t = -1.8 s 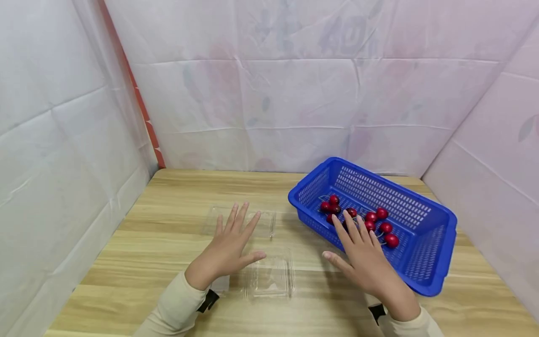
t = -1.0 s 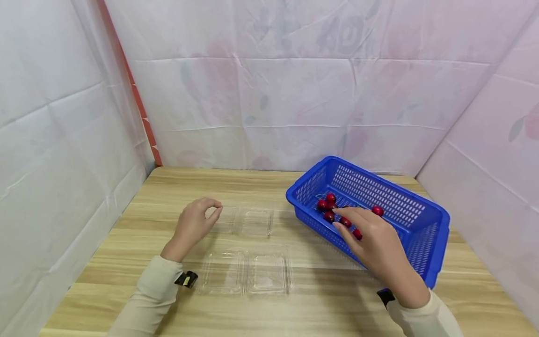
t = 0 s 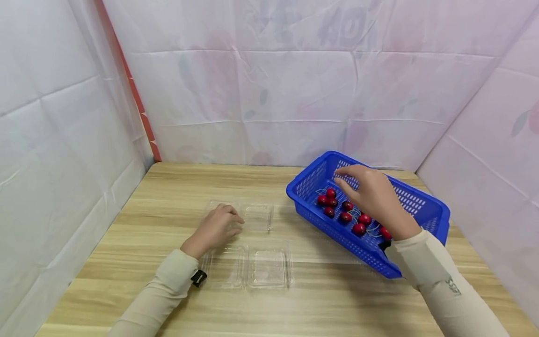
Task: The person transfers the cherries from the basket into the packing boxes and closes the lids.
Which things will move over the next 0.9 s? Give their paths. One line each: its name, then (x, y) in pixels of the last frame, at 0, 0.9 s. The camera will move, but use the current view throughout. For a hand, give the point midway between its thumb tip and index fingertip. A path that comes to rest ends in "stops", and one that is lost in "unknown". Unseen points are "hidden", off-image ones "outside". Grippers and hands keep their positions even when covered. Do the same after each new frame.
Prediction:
right hand: (345, 178) (337, 186)

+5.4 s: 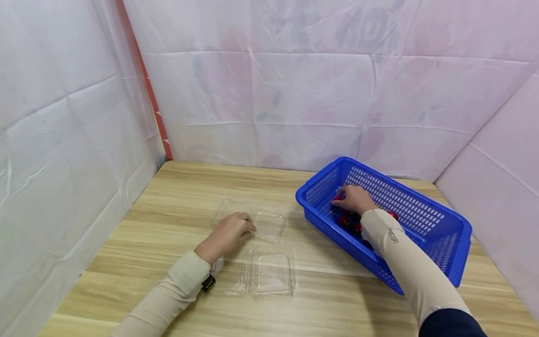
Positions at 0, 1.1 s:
left hand: (262, 236) (252, 229)

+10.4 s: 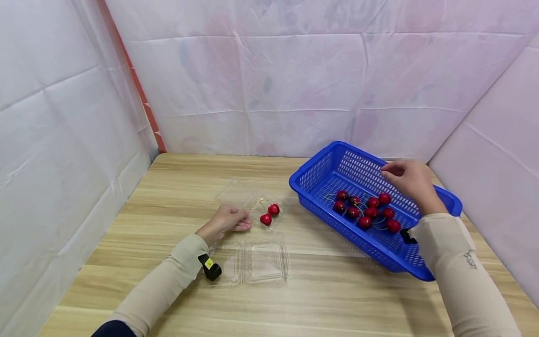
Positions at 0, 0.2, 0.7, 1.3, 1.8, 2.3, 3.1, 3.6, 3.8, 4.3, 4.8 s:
right hand: (394, 172) (391, 176) (390, 189) (384, 199) (384, 200) (382, 203) (383, 210) (383, 206) (383, 208) (382, 206) (382, 200)

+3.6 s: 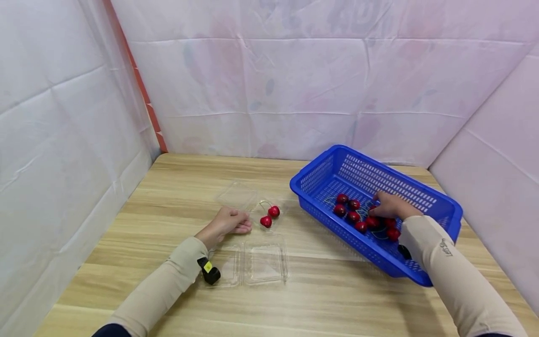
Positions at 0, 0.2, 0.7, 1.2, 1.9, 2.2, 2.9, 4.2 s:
pair of red cherries: (376, 209) (377, 209) (377, 211) (376, 210) (372, 208) (371, 208) (367, 205) (333, 191)
right hand: (383, 210) (384, 212) (382, 210) (383, 204) (380, 198) (380, 197) (378, 190) (343, 175)

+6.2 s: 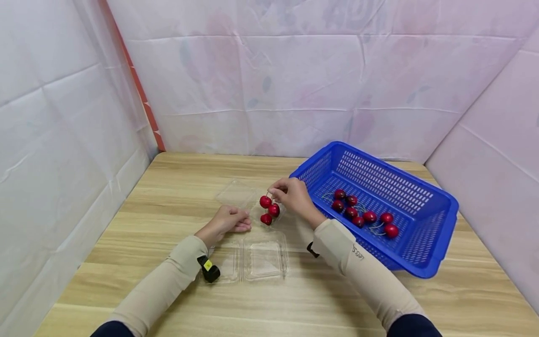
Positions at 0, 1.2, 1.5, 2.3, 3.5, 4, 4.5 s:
pair of red cherries: (269, 206) (259, 211) stops
right hand: (277, 191) (269, 198) (268, 199) (274, 215) (271, 222) (268, 223) (277, 211)

